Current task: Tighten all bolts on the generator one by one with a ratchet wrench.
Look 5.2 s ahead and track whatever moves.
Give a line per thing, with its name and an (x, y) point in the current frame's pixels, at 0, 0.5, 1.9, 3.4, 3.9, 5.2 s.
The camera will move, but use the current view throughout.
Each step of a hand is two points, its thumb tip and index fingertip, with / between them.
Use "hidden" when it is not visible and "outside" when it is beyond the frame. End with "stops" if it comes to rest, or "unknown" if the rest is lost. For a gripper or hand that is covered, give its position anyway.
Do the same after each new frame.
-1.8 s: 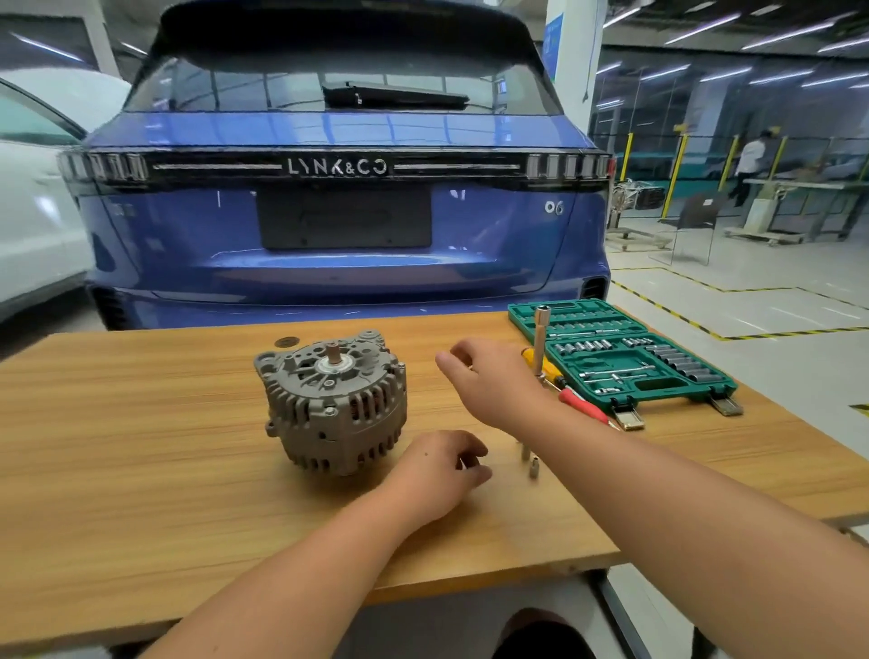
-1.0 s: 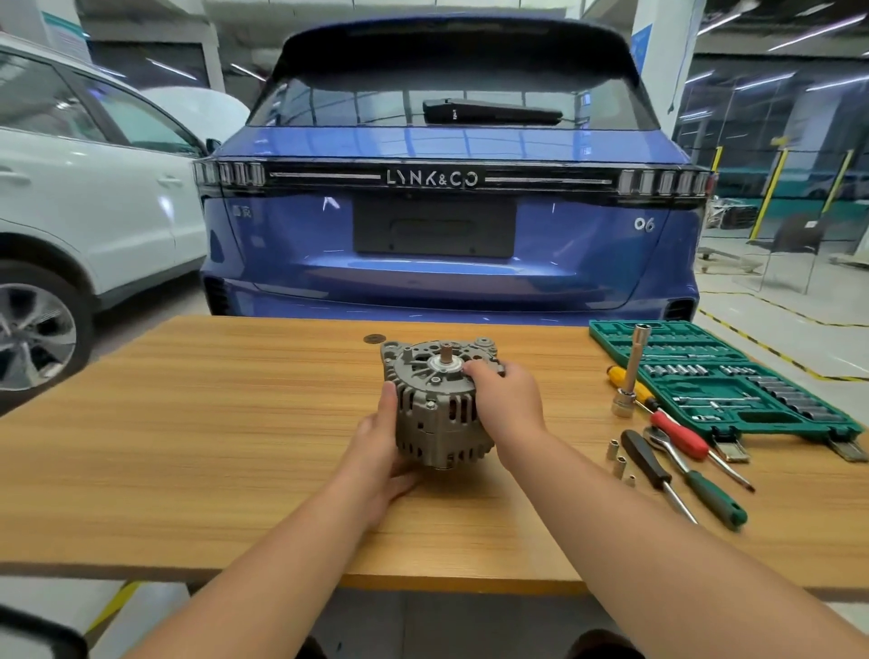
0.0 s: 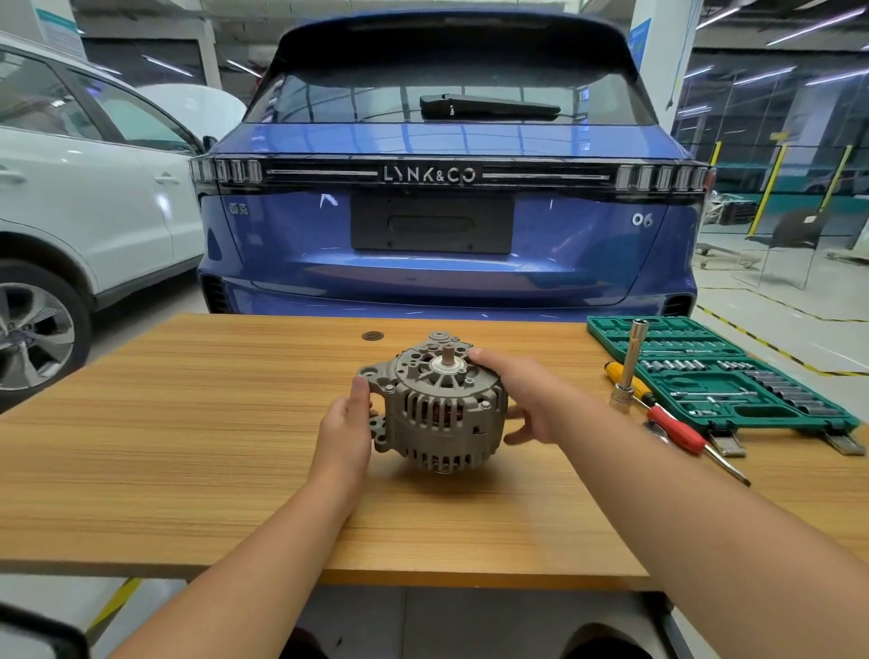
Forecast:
gray metal generator (alternator): (441, 405) (440, 406) (453, 426) (433, 415) (420, 419) (432, 417)
left hand: (356, 367)/(378, 399) (387, 373)/(408, 396) (386, 404)/(416, 406) (398, 382)/(403, 402) (394, 386)/(379, 409) (377, 394)/(379, 395)
right hand: (464, 352)/(478, 376) (464, 378)/(458, 387) (498, 408)/(482, 397) (459, 358)/(461, 387) (453, 343)/(483, 346) (470, 382)/(472, 372)

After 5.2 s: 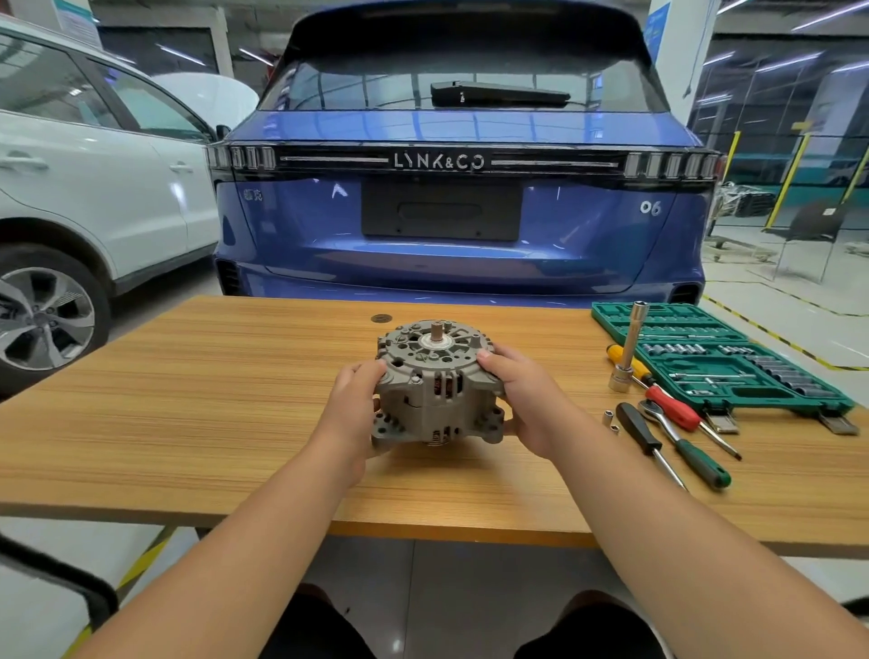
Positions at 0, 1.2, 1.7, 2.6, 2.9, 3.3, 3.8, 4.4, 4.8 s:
gray metal generator (alternator): (437, 386) (446, 351) (458, 353) (477, 361) (489, 356) (518, 362) (516, 359) (515, 357) (511, 346)
left hand: (386, 363)/(388, 366) (417, 291)/(419, 306) (442, 285)/(437, 306) (473, 279)/(482, 304) (449, 320)/(464, 315) (485, 353)/(493, 342) (481, 391)/(460, 361) (497, 413)/(485, 372) (498, 419)/(484, 363)
right hand: (474, 355)/(476, 347) (483, 307)/(470, 324) (510, 308)/(490, 311) (436, 374)/(481, 304) (461, 352)/(507, 307) (503, 349)/(553, 312) (529, 358)/(533, 319) (529, 294)/(538, 275) (522, 287)/(523, 297)

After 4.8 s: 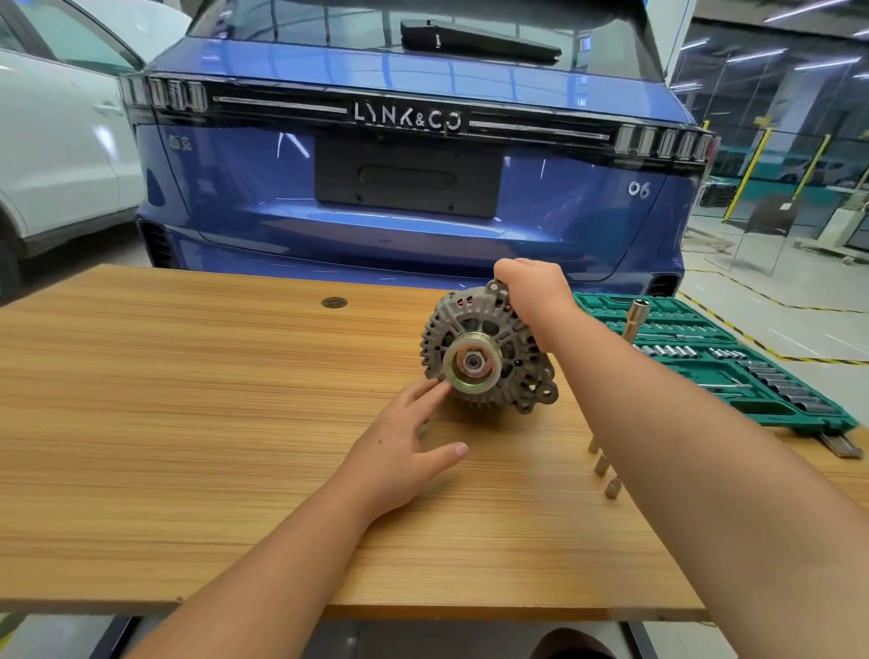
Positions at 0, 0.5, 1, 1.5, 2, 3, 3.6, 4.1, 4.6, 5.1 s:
gray metal generator (alternator): (485, 349) (506, 341) (507, 339) (505, 358) (501, 364) (494, 366) (482, 375) (457, 385) (425, 413) (386, 416)
left hand: (466, 446)/(451, 372) (472, 433)/(443, 360) (477, 437)/(453, 365) (462, 399)/(443, 363) (463, 401)/(448, 363) (428, 381)/(421, 366) (416, 371)/(424, 359) (365, 299)/(385, 301) (375, 315)/(394, 335) (327, 333)/(338, 358)
right hand: (501, 277)/(502, 289) (535, 276)/(536, 288) (538, 273)/(534, 289) (550, 295)/(540, 307) (548, 305)/(544, 279) (531, 306)/(505, 301) (501, 328)/(482, 295) (443, 345)/(432, 292) (369, 411)/(388, 325) (406, 327)/(421, 332)

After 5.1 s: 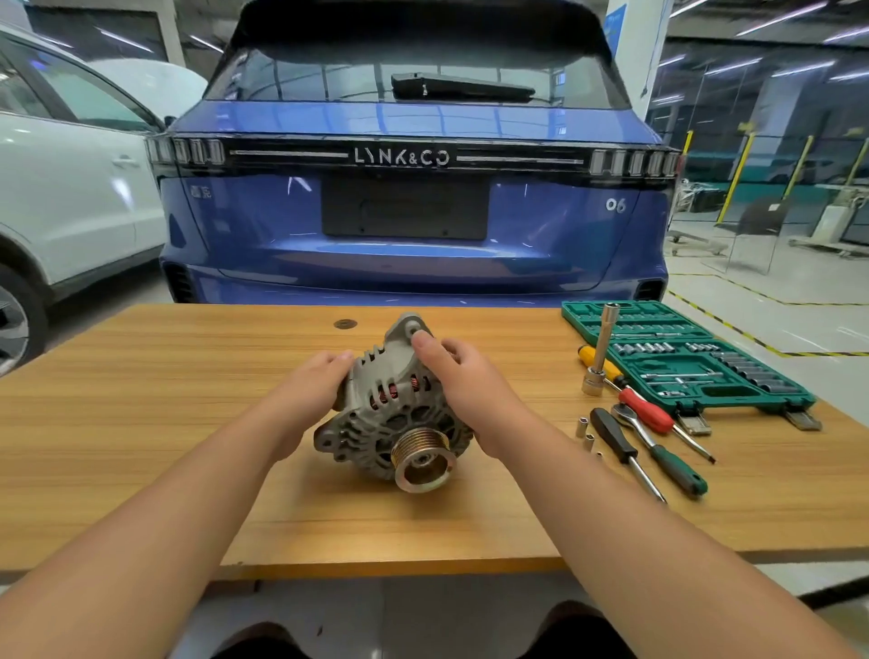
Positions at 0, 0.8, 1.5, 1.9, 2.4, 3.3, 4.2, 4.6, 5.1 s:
gray metal generator (alternator): (399, 410) (397, 403) (385, 413) (376, 398) (299, 382) (386, 393) (412, 412) (450, 407) (445, 403)
left hand: (347, 345)/(356, 368) (424, 366)/(394, 325) (341, 361)/(374, 359) (324, 350)/(369, 338) (223, 379)/(258, 361) (328, 355)/(335, 335) (355, 394)/(378, 396) (400, 392)/(423, 401) (393, 390)/(413, 390)
right hand: (411, 333)/(425, 340) (420, 468)/(432, 374) (412, 457)/(439, 359) (388, 439)/(440, 340) (389, 286)/(362, 316) (383, 334)/(409, 343) (352, 352)/(383, 351) (450, 353)/(445, 335) (478, 376)/(467, 337)

